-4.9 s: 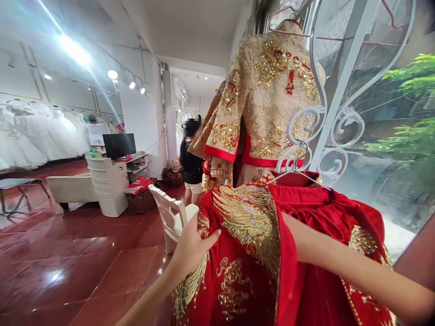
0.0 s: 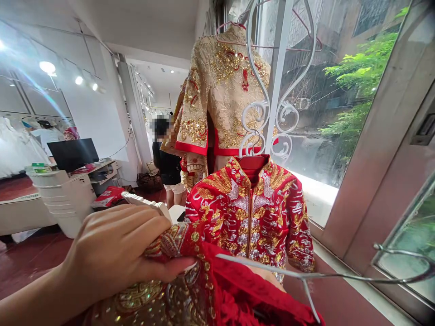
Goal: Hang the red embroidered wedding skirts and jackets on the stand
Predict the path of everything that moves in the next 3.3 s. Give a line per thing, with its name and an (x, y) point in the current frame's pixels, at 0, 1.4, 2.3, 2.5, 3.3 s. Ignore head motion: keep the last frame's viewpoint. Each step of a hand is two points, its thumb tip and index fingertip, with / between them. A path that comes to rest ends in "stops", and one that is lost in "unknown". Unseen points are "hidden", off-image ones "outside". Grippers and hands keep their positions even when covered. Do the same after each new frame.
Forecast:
red jacket with gold phoenix embroidery: hidden (175, 263) (204, 225) (198, 233) (188, 224)
red embroidered pleated skirt: hidden (253, 265) (269, 227) (263, 234) (255, 229)
thin wire hanger: hidden (259, 209) (251, 152) (247, 156) (251, 156)

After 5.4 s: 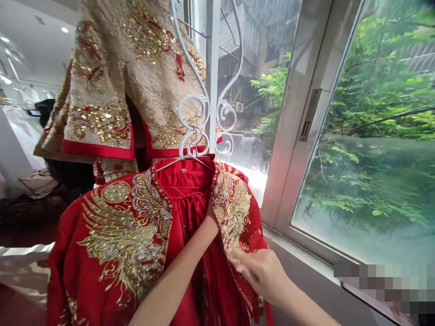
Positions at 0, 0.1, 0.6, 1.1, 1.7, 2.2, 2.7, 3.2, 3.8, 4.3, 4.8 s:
red jacket with gold phoenix embroidery: (153, 244) (153, 244) (179, 243) (181, 248) (192, 248) (191, 248) (194, 252) (202, 241) (207, 240) (202, 241) (199, 250)
right hand: (250, 251)/(240, 236) (267, 215)/(261, 207) (291, 203)/(282, 195) (267, 203)/(260, 201) (259, 199)/(254, 202) (243, 175)/(240, 181) (219, 225)/(236, 201) (227, 242)/(239, 259) (186, 234)/(189, 246) (211, 236)/(216, 235) (191, 234)/(193, 244)

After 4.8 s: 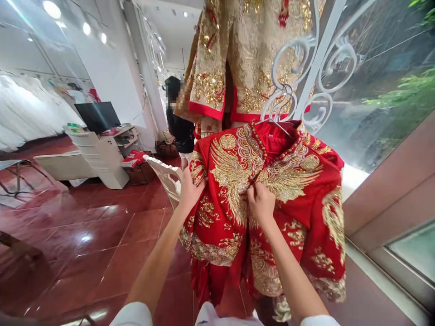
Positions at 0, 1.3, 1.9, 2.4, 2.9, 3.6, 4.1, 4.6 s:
red jacket with gold phoenix embroidery: (258, 204) (253, 192) (251, 191) stops
left hand: (204, 179)/(194, 166) (234, 267)/(230, 269) (242, 265)/(238, 265) (242, 266)/(239, 264) (242, 265)/(238, 263) (241, 266)/(243, 261) (246, 267)/(240, 253) (242, 268)/(236, 254)
right hand: (255, 189)/(255, 197) (260, 276)/(260, 271) (256, 271)/(258, 259) (256, 271)/(259, 258) (255, 271)/(257, 259) (252, 266)/(254, 258) (253, 270)/(257, 258) (251, 280)/(257, 304)

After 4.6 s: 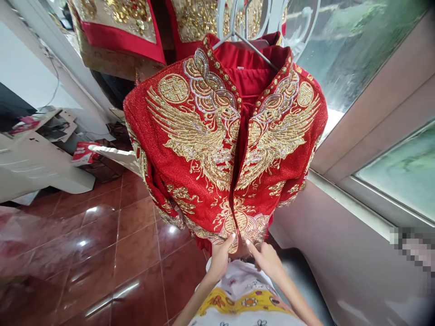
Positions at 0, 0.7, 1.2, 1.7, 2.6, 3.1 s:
red jacket with gold phoenix embroidery: (230, 154) (231, 152) (234, 153) (234, 153) (229, 162) (234, 161)
left hand: (235, 233)/(228, 221) (236, 229)/(229, 222) (238, 226)/(234, 223) (233, 219)/(231, 217) (239, 235)/(238, 230) (137, 119)/(139, 119)
right hand: (245, 239)/(254, 256) (236, 227)/(239, 236) (240, 224)/(239, 231) (233, 211)/(233, 217) (294, 93)/(280, 105) (326, 101)/(316, 111)

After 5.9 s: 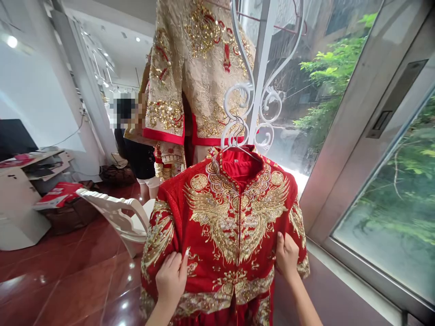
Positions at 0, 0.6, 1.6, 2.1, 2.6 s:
red jacket with gold phoenix embroidery: (231, 231) (232, 231) (237, 234) (223, 235) (230, 241)
left hand: (187, 252)/(186, 256) (166, 185)/(166, 178) (166, 191)/(166, 189) (147, 174)/(148, 175) (231, 186)/(241, 178)
right hand: (278, 232)/(278, 244) (293, 172)/(287, 174) (288, 179)/(286, 181) (285, 190)/(281, 189) (242, 191)/(238, 190)

